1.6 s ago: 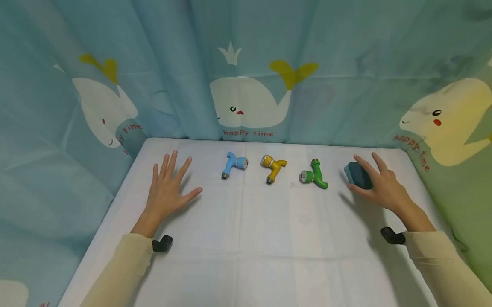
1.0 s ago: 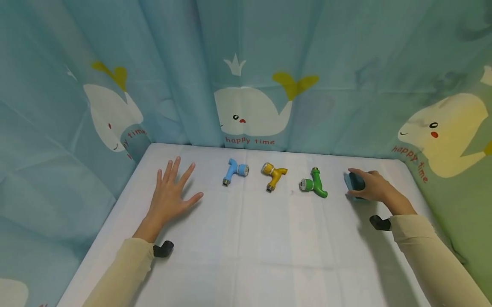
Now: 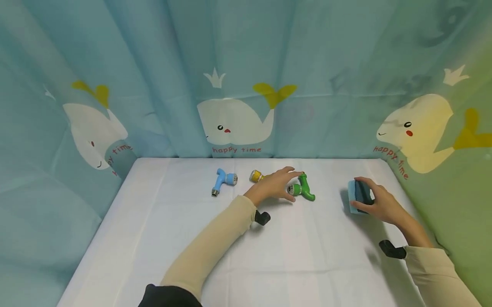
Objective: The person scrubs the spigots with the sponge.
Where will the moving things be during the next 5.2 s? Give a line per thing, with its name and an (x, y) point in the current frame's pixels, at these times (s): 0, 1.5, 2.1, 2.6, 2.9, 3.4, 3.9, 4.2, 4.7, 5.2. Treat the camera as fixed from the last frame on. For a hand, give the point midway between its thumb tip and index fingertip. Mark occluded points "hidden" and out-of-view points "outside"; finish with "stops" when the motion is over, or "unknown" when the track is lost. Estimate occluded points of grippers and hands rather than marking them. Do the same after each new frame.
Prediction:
blue sponge: (359, 196) (358, 201) (313, 197) (288, 203) (283, 206) (282, 210) (280, 205) (275, 209) stops
green spigot: (303, 188) (282, 189) (273, 195) (272, 198) (268, 195) (264, 194) (265, 204) (261, 199) (260, 196) (263, 205)
left hand: (299, 187) (284, 183) (272, 190) (270, 194) (267, 193) (261, 192) (263, 203) (261, 199) (258, 196) (262, 204)
right hand: (353, 191) (356, 196) (316, 189) (283, 200) (281, 202) (278, 205) (275, 198) stops

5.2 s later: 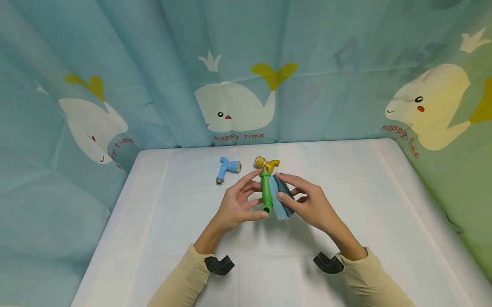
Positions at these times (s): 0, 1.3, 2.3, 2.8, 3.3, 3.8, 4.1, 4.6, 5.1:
blue sponge: (281, 197) (293, 186) (275, 196) (277, 202) (276, 189) (270, 198) (274, 192) (273, 193) (282, 194)
green spigot: (267, 193) (271, 213) (258, 183) (258, 188) (261, 193) (254, 182) (254, 183) (255, 184) (250, 183)
left hand: (266, 192) (269, 216) (259, 188) (258, 189) (261, 190) (254, 183) (250, 182) (252, 183) (242, 178)
right hand: (279, 188) (285, 180) (270, 198) (271, 197) (271, 189) (269, 194) (272, 187) (271, 184) (281, 186)

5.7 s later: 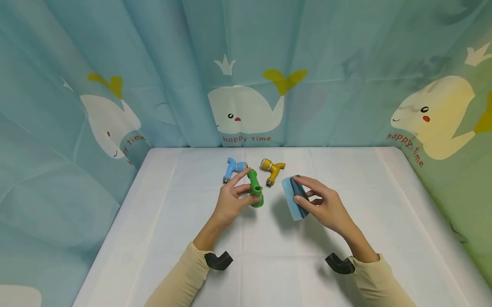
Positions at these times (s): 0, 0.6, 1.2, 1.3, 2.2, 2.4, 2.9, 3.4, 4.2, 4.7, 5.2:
blue sponge: (295, 198) (284, 200) (286, 200) (280, 204) (288, 191) (285, 201) (288, 191) (287, 204) (292, 213) (292, 213) (287, 207)
green spigot: (255, 188) (260, 194) (260, 195) (258, 192) (265, 206) (266, 213) (263, 205) (253, 191) (245, 194) (245, 192) (257, 196)
left hand: (256, 183) (263, 191) (263, 192) (263, 192) (267, 210) (269, 216) (266, 206) (254, 186) (241, 181) (232, 177) (251, 186)
right hand: (295, 190) (277, 197) (276, 200) (274, 202) (287, 182) (284, 187) (285, 183) (285, 198) (292, 205) (291, 207) (287, 202)

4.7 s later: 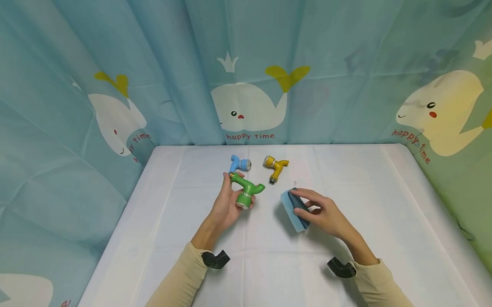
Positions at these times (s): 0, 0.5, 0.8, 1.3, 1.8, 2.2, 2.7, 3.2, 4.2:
blue sponge: (294, 210) (290, 203) (288, 202) (279, 199) (281, 190) (285, 187) (274, 193) (281, 193) (276, 193)
green spigot: (248, 188) (260, 193) (260, 194) (258, 190) (262, 194) (264, 196) (256, 187) (258, 190) (250, 181)
left hand: (235, 174) (253, 182) (257, 187) (259, 188) (264, 194) (264, 198) (258, 188) (259, 191) (250, 180)
right hand: (294, 204) (290, 198) (286, 196) (276, 194) (273, 190) (277, 184) (269, 191) (272, 189) (272, 187)

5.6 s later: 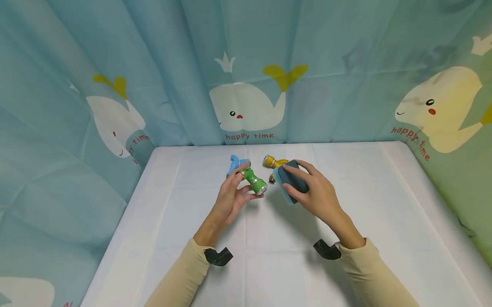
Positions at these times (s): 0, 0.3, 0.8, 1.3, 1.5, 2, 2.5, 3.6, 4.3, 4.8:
blue sponge: (291, 182) (294, 187) (291, 191) (294, 192) (288, 191) (274, 192) (281, 189) (270, 190) (277, 191) (277, 194)
green spigot: (252, 180) (252, 186) (254, 189) (251, 188) (252, 187) (249, 187) (249, 186) (247, 184) (248, 185) (250, 193)
left hand: (247, 171) (248, 175) (254, 183) (250, 177) (253, 181) (250, 180) (250, 179) (247, 177) (247, 177) (249, 184)
right hand: (284, 178) (289, 182) (285, 186) (288, 187) (284, 188) (272, 190) (273, 189) (267, 189) (275, 186) (274, 190)

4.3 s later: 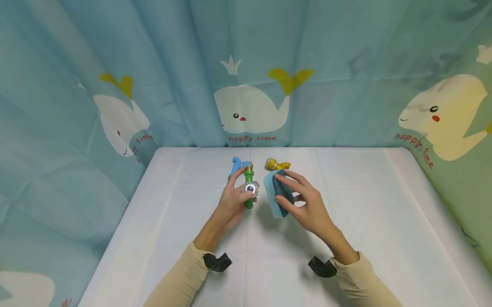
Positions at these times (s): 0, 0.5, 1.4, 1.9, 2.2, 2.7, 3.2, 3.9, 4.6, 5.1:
blue sponge: (279, 194) (279, 196) (276, 200) (277, 189) (279, 189) (284, 203) (284, 207) (281, 191) (285, 190) (285, 194)
green spigot: (250, 187) (252, 194) (260, 195) (260, 196) (259, 195) (263, 199) (262, 201) (264, 202) (263, 206) (263, 212)
left hand: (250, 179) (251, 186) (260, 193) (262, 194) (260, 193) (267, 198) (270, 202) (266, 199) (266, 203) (266, 211)
right hand: (277, 189) (276, 192) (272, 200) (271, 199) (272, 198) (278, 201) (279, 203) (277, 203) (280, 193) (281, 188)

